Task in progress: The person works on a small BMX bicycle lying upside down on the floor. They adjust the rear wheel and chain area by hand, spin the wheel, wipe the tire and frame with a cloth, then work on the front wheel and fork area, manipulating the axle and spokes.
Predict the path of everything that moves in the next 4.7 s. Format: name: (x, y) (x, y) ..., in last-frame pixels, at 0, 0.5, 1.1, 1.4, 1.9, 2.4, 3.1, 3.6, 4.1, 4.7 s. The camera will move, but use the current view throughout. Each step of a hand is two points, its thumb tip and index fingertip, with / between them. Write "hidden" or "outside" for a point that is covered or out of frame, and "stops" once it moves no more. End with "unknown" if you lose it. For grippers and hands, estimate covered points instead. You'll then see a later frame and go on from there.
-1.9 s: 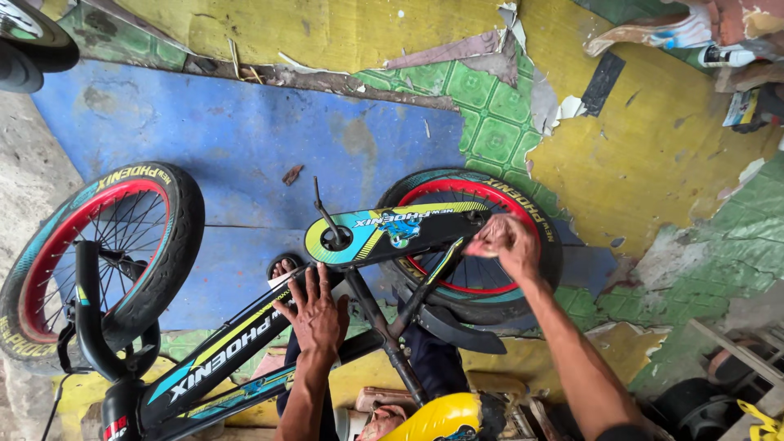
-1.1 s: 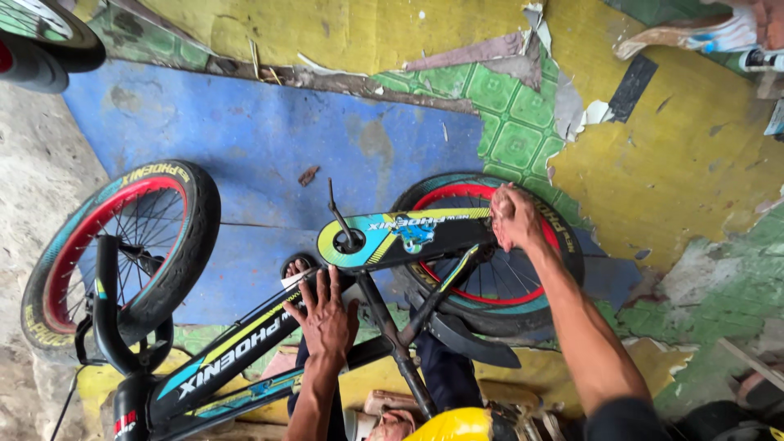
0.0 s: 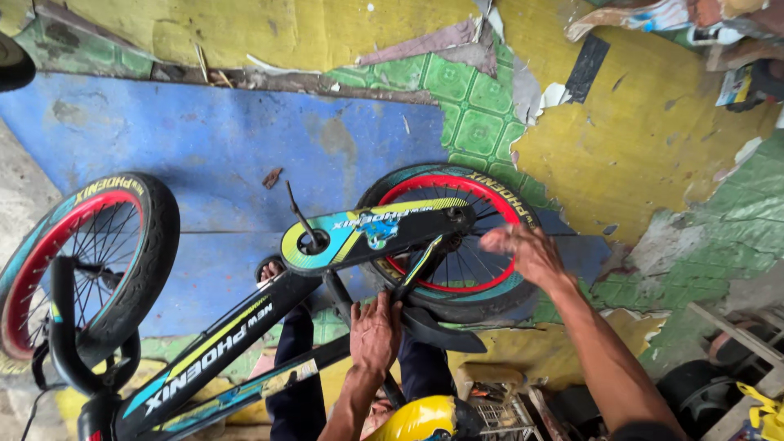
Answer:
small black BMX bicycle: (294, 284) (316, 297) (287, 290) (270, 272) (270, 271) (261, 266) (293, 265) (289, 292) (240, 318) (246, 308)
pink cloth rag: (499, 240) (521, 243) (454, 261) (455, 243) (471, 209) (447, 253) (497, 228) (483, 254) (418, 298) (453, 212)
left hand: (396, 304)/(389, 296) (420, 313)/(407, 319) (384, 302)/(373, 312) (371, 286)/(363, 294) (370, 279)/(360, 280) (367, 281)/(357, 286) (399, 276)/(388, 281) (393, 308)/(380, 308) (339, 332)/(329, 332) (346, 324)/(336, 325)
right hand: (526, 249)/(492, 244) (523, 270)/(512, 243) (448, 286)/(439, 269) (471, 274)/(460, 265) (482, 211)/(485, 198) (480, 263)/(473, 268) (509, 245)/(491, 224) (492, 263)/(472, 247) (439, 304)/(417, 298) (462, 239)/(445, 209)

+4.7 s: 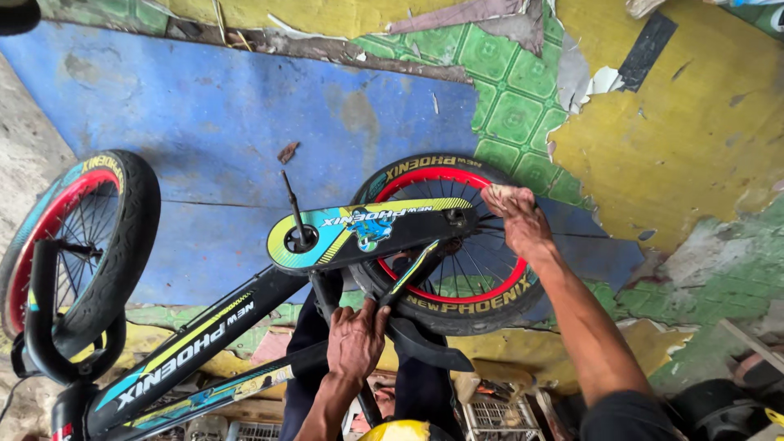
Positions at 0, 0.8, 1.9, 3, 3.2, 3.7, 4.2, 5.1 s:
small black BMX bicycle: (282, 282) (266, 283) (263, 280) (265, 285) (267, 286) (267, 284) (267, 287) (273, 287)
pink cloth rag: (502, 198) (483, 262) (492, 237) (494, 234) (504, 201) (488, 253) (504, 220) (479, 277)
left hand: (386, 308)/(374, 308) (408, 274)/(391, 272) (425, 254)/(414, 249) (415, 262)/(418, 248) (418, 262)/(420, 246) (423, 259)/(420, 249) (415, 263)/(420, 246) (428, 260)/(422, 254)
right hand: (509, 228)/(493, 194) (499, 259)/(491, 262) (494, 259)/(483, 240) (521, 228)/(510, 234) (518, 216)/(494, 203) (510, 253)/(480, 256) (507, 245)/(499, 222) (488, 279)/(480, 283)

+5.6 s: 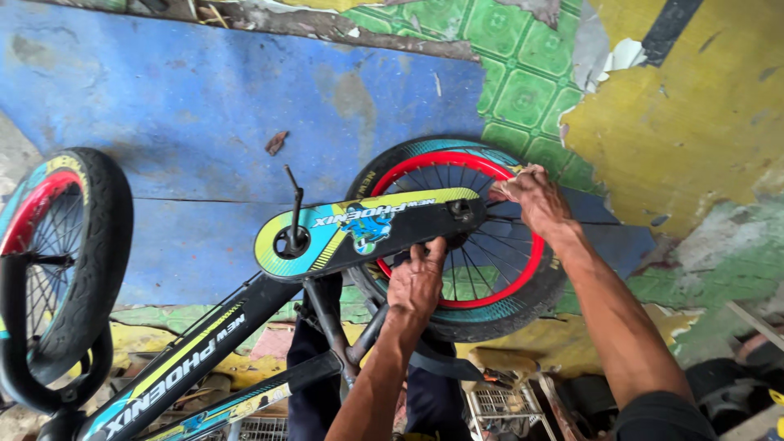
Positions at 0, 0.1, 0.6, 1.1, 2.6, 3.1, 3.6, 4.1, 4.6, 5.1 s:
pink cloth rag: (508, 186) (509, 189) (498, 278) (531, 228) (525, 245) (521, 242) (481, 276) (525, 202) (513, 240) (535, 221)
left hand: (427, 265)/(431, 246) (429, 267)/(432, 247) (431, 266)/(433, 247) (433, 267)/(435, 248) (435, 265)/(439, 247) (441, 271)/(444, 247) (445, 258)/(441, 250) (439, 264)/(442, 250) stops
right hand: (525, 201)/(493, 182) (520, 195)/(502, 177) (504, 283)/(503, 286) (531, 235)/(530, 230) (543, 256)/(528, 251) (518, 241)/(523, 246) (505, 272)/(481, 273) (543, 223)/(531, 214) (512, 243)/(510, 252) (550, 250)/(537, 235)

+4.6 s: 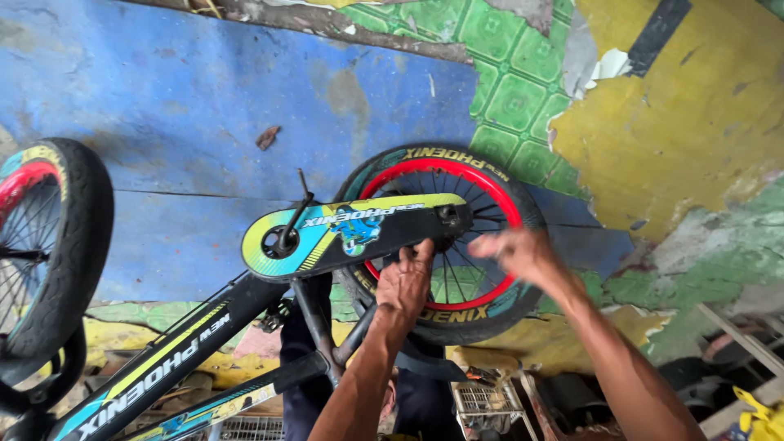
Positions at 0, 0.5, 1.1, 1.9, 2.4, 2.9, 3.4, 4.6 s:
small black BMX bicycle: (257, 292) (261, 292) (261, 293) (270, 286) (293, 351) outside outside (368, 315)
pink cloth rag: (486, 246) (508, 227) (485, 280) (501, 259) (562, 277) (606, 333) (548, 336) (450, 191)
left hand: (418, 262)/(419, 252) (417, 266)/(422, 251) (397, 337)/(378, 300) outside/(355, 436) outside outside outside (406, 300)/(345, 313)
right hand: (486, 249)/(483, 257) (521, 255)/(510, 240) (499, 307)/(483, 289) (524, 283)/(510, 264) (593, 306)/(584, 286) (620, 344)/(607, 334) (561, 329)/(553, 320) (444, 178)/(457, 173)

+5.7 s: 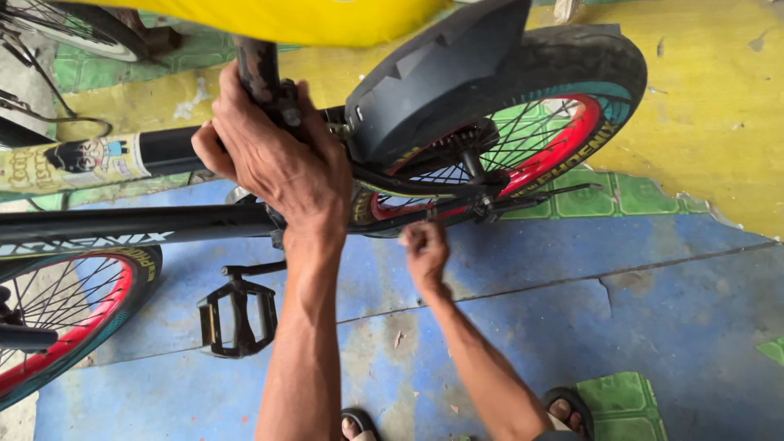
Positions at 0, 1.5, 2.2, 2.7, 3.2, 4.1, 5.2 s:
small black BMX bicycle: (272, 218) (253, 199) (229, 191) (241, 183) (236, 162) (266, 167) (267, 159)
pink cloth rag: (415, 238) (455, 213) (403, 232) (512, 210) (470, 206) (461, 204) (434, 211)
left hand: (293, 88)/(235, 65) (283, 81)/(251, 47) (285, 61)/(250, 43) (285, 43)/(237, 15) (349, 118)/(260, 133) (315, 60)/(326, 54) (317, 43)/(329, 41)
right hand: (419, 227)/(417, 226) (451, 199)/(455, 197) (400, 208)/(396, 216) (491, 195)/(505, 188) (471, 194)/(461, 213) (466, 187)/(459, 192) (441, 197)/(441, 189)

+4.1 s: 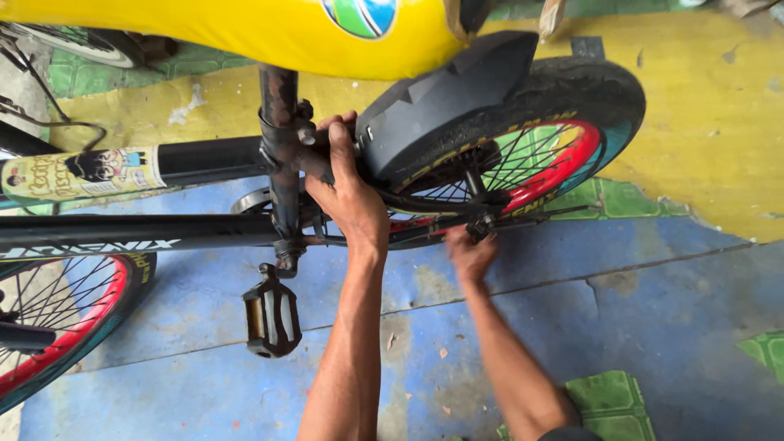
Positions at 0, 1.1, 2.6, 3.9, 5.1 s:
pink cloth rag: (458, 238) (433, 243) (407, 235) (457, 227) (443, 221)
left hand: (332, 130)/(339, 120) (335, 117)/(343, 109) (318, 128)/(337, 121) (311, 124)/(330, 118) (310, 123)/(335, 117)
right hand: (463, 221)/(456, 226) (439, 231)/(439, 223) (399, 216)/(396, 222) (465, 214)/(462, 224) (451, 195)/(447, 208)

